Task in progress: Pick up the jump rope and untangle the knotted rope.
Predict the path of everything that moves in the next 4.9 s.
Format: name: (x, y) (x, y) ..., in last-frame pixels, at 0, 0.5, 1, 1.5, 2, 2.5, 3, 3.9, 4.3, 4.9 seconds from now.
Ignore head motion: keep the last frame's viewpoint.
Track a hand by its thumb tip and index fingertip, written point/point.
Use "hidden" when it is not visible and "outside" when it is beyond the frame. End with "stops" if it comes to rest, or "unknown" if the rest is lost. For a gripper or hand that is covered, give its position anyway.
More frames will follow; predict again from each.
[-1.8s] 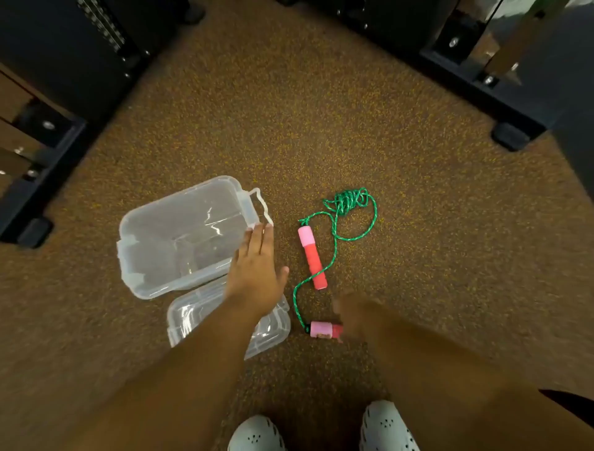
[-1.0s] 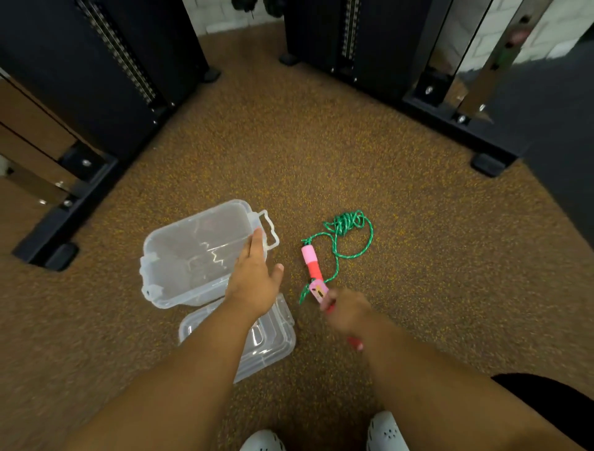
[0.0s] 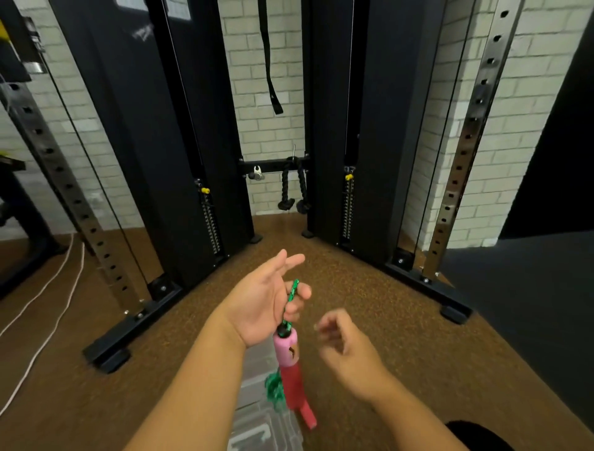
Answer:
green jump rope with pink and red handles: (288, 358) (305, 347) (288, 337) (278, 342) (310, 357) (298, 339) (291, 335) (294, 323) (284, 320) (265, 328)
left hand: (289, 254)/(307, 259) (277, 230)/(300, 216) (262, 240)/(270, 209) (278, 298)/(285, 227) (297, 305)/(314, 234) (271, 246)/(250, 181) (253, 245)/(246, 197) (243, 226)/(256, 181) (203, 216)/(203, 169) (257, 236)/(267, 199)
right hand: (318, 354)/(313, 332) (313, 294)/(299, 299) (301, 309)/(281, 293) (291, 312)/(289, 318) (296, 264)/(299, 270) (292, 299)/(274, 283) (274, 310)/(273, 306) (295, 256)/(272, 251) (287, 285)/(272, 280) (275, 268)/(277, 272)

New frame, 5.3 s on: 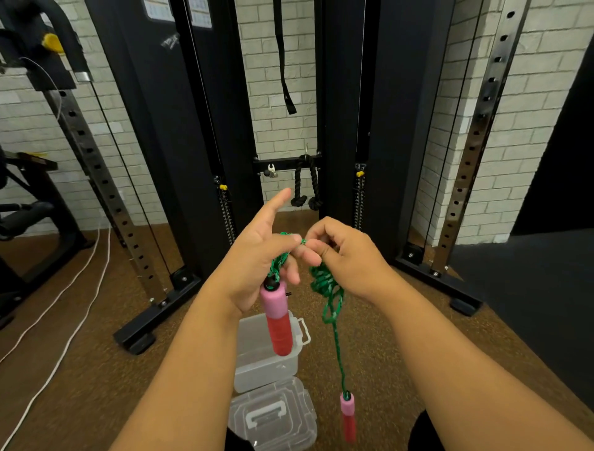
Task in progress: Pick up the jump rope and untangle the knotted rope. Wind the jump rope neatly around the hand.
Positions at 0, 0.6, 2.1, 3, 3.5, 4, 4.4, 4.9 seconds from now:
green jump rope with pink and red handles: (316, 288) (298, 270) (310, 240) (320, 250) (328, 246) (310, 290) (319, 283) (306, 285)
left hand: (300, 236)/(299, 189) (274, 219)/(264, 174) (306, 239)/(304, 234) (274, 210)/(284, 213) (246, 203)/(256, 204) (298, 210)/(309, 214) (282, 193)/(312, 209) (302, 220)/(281, 162)
right hand: (304, 242)/(304, 247) (326, 255)/(299, 287) (345, 191)/(340, 197) (357, 257)/(341, 257) (383, 259)/(378, 260) (312, 224)/(301, 211) (320, 195)/(317, 207) (308, 234)/(305, 242)

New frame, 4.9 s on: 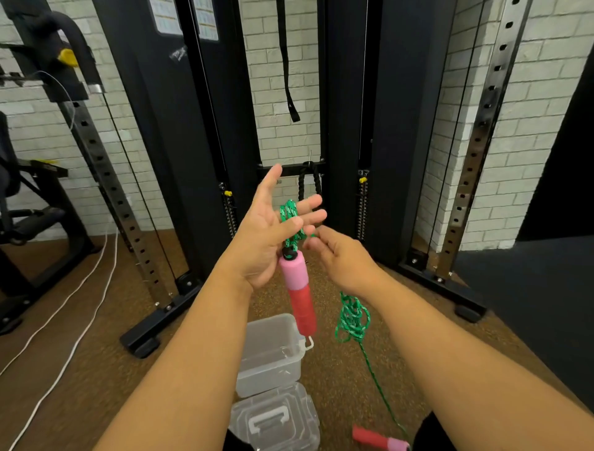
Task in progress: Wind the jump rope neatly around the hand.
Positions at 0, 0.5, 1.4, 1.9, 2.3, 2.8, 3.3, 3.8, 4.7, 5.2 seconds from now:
green jump rope with pink and red handles: (306, 288) (301, 275) (314, 288) (308, 261) (318, 255) (310, 249) (314, 239) (319, 253) (294, 254) (302, 281)
left hand: (303, 226)/(282, 170) (271, 201)/(258, 164) (294, 219)/(288, 176) (252, 196)/(237, 158) (261, 199)/(259, 176) (227, 184)/(217, 159) (210, 184)/(200, 159) (265, 191)/(261, 162) (276, 193)/(284, 173) (302, 210)/(310, 192)
right hand: (309, 239)/(306, 247) (298, 274)/(299, 285) (316, 236)/(314, 243) (323, 289)/(326, 268) (331, 260)/(336, 253) (342, 271)/(338, 271) (414, 263)/(406, 263) (391, 267)/(393, 261) (300, 258)/(302, 257) (309, 232)/(312, 234)

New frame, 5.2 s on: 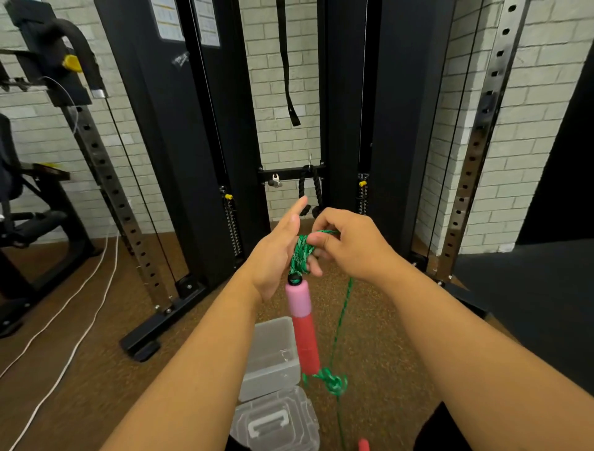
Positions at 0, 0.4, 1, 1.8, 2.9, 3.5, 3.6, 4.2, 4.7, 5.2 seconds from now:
green jump rope with pink and red handles: (302, 284) (305, 281) (286, 274) (296, 272) (300, 260) (296, 260) (295, 252) (296, 220) (299, 238) (291, 226)
left hand: (302, 213)/(310, 195) (318, 229)/(300, 182) (298, 242)/(294, 189) (291, 202)/(276, 165) (315, 237)/(305, 189) (289, 208)/(277, 169) (284, 202)/(273, 164) (250, 196)/(250, 173) (265, 185)/(266, 162) (275, 190)/(278, 166)
right hand: (309, 235)/(312, 237) (317, 234)/(302, 228) (293, 253)/(291, 248) (310, 246)/(294, 239) (312, 220)/(304, 225) (310, 257)/(305, 258) (311, 269)/(306, 261) (348, 232)/(346, 229) (345, 246)/(335, 245) (346, 275)/(355, 274)

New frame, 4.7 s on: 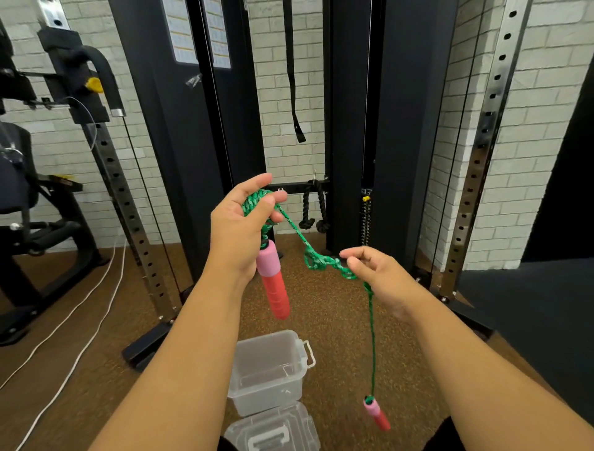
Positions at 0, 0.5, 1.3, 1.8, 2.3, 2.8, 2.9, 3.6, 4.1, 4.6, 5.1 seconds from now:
green jump rope with pink and red handles: (302, 251) (295, 239) (280, 256) (290, 279) (303, 259) (314, 255) (315, 255) (313, 244) (316, 260) (303, 269) (300, 260)
left hand: (270, 201)/(272, 179) (280, 206)/(283, 183) (285, 220)/(289, 191) (294, 222)/(314, 212) (304, 246)/(309, 210) (303, 244)/(306, 237) (301, 239)/(306, 237) (285, 220)/(293, 228) (280, 214)/(291, 221) (282, 215)/(291, 225) (250, 204)/(261, 209)
right hand: (346, 259)/(337, 258) (347, 288)/(356, 287) (305, 287)/(292, 268) (304, 256)/(309, 252) (328, 245)/(310, 266) (332, 258)/(325, 253) (332, 256)/(324, 253) (331, 256)/(328, 243) (330, 263)/(327, 263) (326, 274)/(322, 254) (339, 246)/(331, 252)

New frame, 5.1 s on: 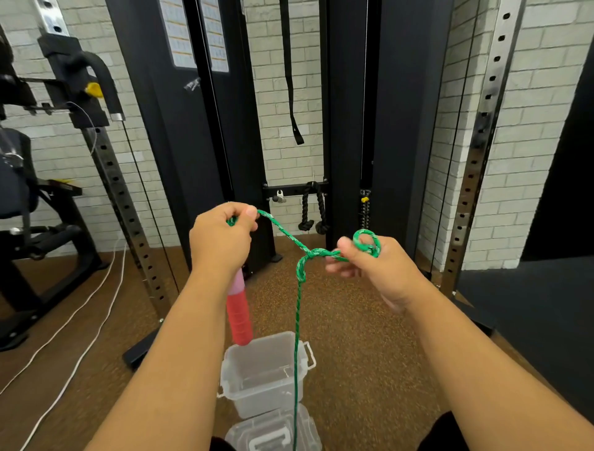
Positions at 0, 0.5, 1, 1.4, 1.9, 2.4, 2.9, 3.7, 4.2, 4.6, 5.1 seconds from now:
green jump rope with pink and red handles: (299, 260) (300, 273) (286, 292) (268, 246) (293, 260) (277, 245) (289, 264) (275, 251) (287, 268) (282, 253) (246, 223)
left hand: (249, 206)/(259, 211) (258, 200)/(267, 207) (293, 205)/(299, 209) (252, 185)/(275, 183) (308, 218)/(305, 182) (272, 207)/(263, 164) (295, 213)/(304, 187) (271, 203)/(269, 174) (290, 219)/(303, 193) (297, 223)/(292, 181) (232, 193)/(219, 159)
right hand: (336, 246)/(329, 252) (359, 251)/(352, 253) (301, 229)/(297, 238) (276, 248)/(273, 256) (312, 207)/(307, 221) (288, 266)/(301, 270) (302, 222)/(303, 227) (288, 263)/(293, 266) (302, 233)/(303, 236) (306, 235)/(309, 253) (314, 261)/(315, 263)

